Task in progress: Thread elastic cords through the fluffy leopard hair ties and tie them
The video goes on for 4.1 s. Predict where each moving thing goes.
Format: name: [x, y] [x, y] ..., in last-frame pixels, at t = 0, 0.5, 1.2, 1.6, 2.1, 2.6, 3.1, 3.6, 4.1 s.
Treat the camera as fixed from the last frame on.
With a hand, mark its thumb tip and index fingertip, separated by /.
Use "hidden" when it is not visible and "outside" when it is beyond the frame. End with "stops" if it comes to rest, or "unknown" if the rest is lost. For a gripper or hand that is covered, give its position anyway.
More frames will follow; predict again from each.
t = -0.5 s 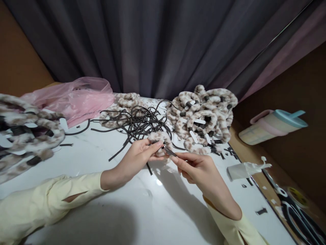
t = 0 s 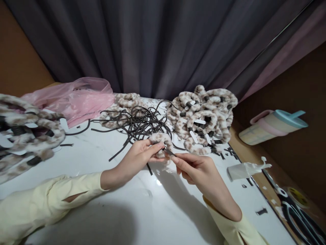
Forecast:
fluffy leopard hair tie with dark cord wrap: [161, 146] [160, 146] [162, 148] [161, 149] [160, 146] [160, 144] [158, 136] [160, 135] [161, 136]
pink-handled thread snips: [172, 154] [166, 156] [171, 154] [170, 154] [167, 158] [161, 155] [159, 146] [163, 147] [167, 148]
left hand: [168, 143]/[168, 150] [167, 141]/[168, 152] [167, 141]/[171, 150] [167, 141]/[171, 151] [166, 143]/[170, 153] [162, 142]/[163, 150] [163, 137]/[151, 146] [161, 133]/[159, 140] [162, 135]/[162, 142]
right hand: [172, 156]/[169, 164] [169, 167]/[165, 153] [173, 158]/[170, 166] [171, 158]/[168, 165] [169, 162]/[165, 161] [164, 163]/[161, 154] [159, 151]/[157, 152] [164, 151]/[163, 158] [168, 151]/[169, 163]

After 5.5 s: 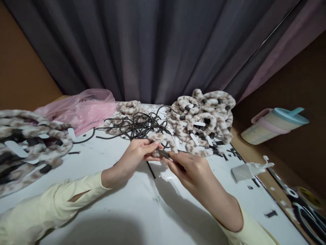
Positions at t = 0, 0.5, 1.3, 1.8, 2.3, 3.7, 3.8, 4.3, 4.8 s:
fluffy leopard hair tie with dark cord wrap: [162, 144] [161, 149] [167, 163] [163, 159] [159, 155] [158, 157] [157, 157] [155, 164] [159, 173]
pink-handled thread snips: [166, 156] [168, 159] [198, 179] [197, 176] [196, 173] hidden hidden hidden hidden
left hand: [164, 142]/[163, 148] [166, 145]/[166, 153] [156, 167]/[157, 167] unknown
right hand: [168, 157]/[166, 164] [168, 162]/[173, 172] [201, 169]/[200, 182] unknown

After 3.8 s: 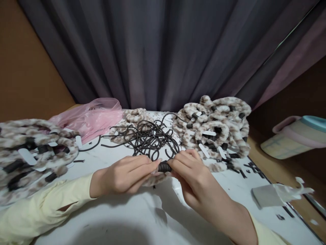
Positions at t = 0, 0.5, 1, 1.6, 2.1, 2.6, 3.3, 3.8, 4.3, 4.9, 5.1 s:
fluffy leopard hair tie with dark cord wrap: [159, 174] [157, 182] [161, 194] [166, 205] [154, 197] [156, 186] [155, 182] [158, 186] [158, 179] [160, 180] [151, 195]
left hand: [150, 172]/[167, 167] [158, 175]/[156, 173] [162, 184]/[162, 171] [162, 185]/[160, 183] [166, 183]/[153, 195] [162, 184]/[163, 175] [159, 175]/[162, 180] [155, 171]/[165, 173] [158, 173]/[164, 174] [171, 183]/[164, 190] [168, 168]/[162, 189]
right hand: [179, 171]/[174, 183] [175, 169]/[172, 178] [164, 173]/[173, 186] [159, 179]/[171, 195] [176, 187]/[168, 196] [174, 179]/[173, 190] [177, 179]/[172, 191] [163, 171]/[168, 187] [176, 175]/[172, 186] [174, 178]/[163, 183] [178, 170]/[175, 159]

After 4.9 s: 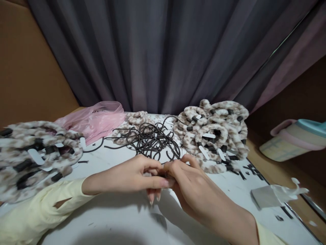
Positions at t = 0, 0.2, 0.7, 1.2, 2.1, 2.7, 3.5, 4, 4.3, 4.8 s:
fluffy leopard hair tie with dark cord wrap: [162, 178] [154, 192] [169, 189] [160, 174] [162, 171] [169, 175] [169, 171] [167, 175] [169, 173] [171, 174]
pink-handled thread snips: hidden hidden [208, 192] [216, 180] [185, 179] [180, 181] [174, 176] [172, 173] [175, 175] [171, 173]
left hand: [173, 181]/[166, 188] [170, 167]/[164, 187] [167, 159]/[169, 175] [168, 158]/[173, 165] [168, 158]/[173, 159] [165, 153]/[171, 165] [166, 157]/[172, 164] [167, 158]/[170, 164] [167, 156]/[169, 166] [167, 156]/[174, 164]
right hand: [175, 176]/[165, 182] [179, 170]/[176, 159] [214, 195]/[208, 195] [216, 175]/[211, 180] [181, 177]/[181, 164] [180, 185]/[184, 196] [178, 182]/[175, 184] [176, 179]/[173, 179] [178, 180]/[178, 187] [175, 178]/[173, 183]

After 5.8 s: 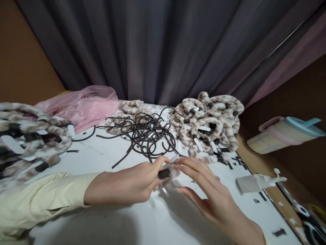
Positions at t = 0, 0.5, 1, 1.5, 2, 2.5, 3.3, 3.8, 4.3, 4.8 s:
fluffy leopard hair tie with dark cord wrap: [166, 177] [164, 183] [162, 190] [157, 199] [159, 202] [158, 202] [139, 172] [133, 162] [133, 166] [126, 158]
left hand: [164, 180]/[173, 173] [154, 184]/[165, 187] [159, 177]/[167, 178] [167, 175]/[161, 183] [167, 177]/[163, 182] [167, 173]/[150, 175] [145, 156]/[145, 163] [152, 187]/[143, 178] [149, 187]/[138, 189] [136, 144]/[131, 158]
right hand: [182, 185]/[177, 168] [177, 180]/[170, 177] [177, 178]/[170, 176] [173, 183]/[166, 180] [170, 179]/[167, 176] [170, 182]/[163, 174] [175, 168]/[174, 161] [179, 169]/[173, 158] [172, 177]/[177, 167] [160, 173]/[164, 171]

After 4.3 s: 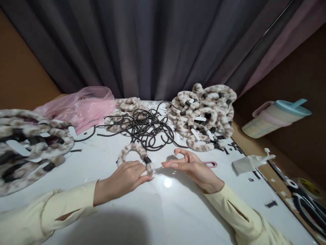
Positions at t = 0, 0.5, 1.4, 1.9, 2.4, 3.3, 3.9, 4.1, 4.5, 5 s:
fluffy leopard hair tie with dark cord wrap: [135, 159] [128, 151] [118, 159] [109, 177] [116, 173] [118, 174] [120, 180] [117, 181] [112, 191] [117, 187]
left hand: [152, 176]/[142, 178] [136, 138]/[133, 152] [129, 135]/[126, 159] [120, 151]/[109, 158] [130, 149]/[122, 162] [130, 151]/[139, 152] [128, 145]/[134, 148] [129, 147]/[128, 156] [126, 146]/[126, 157] [129, 153]/[131, 158]
right hand: [172, 163]/[176, 155] [161, 161]/[165, 160] [132, 154]/[125, 160] [132, 167]/[128, 169] [143, 161]/[130, 167] [147, 153]/[138, 161] [135, 149]/[131, 147] [139, 150]/[127, 156] [139, 179]/[118, 174] [146, 153]/[133, 157]

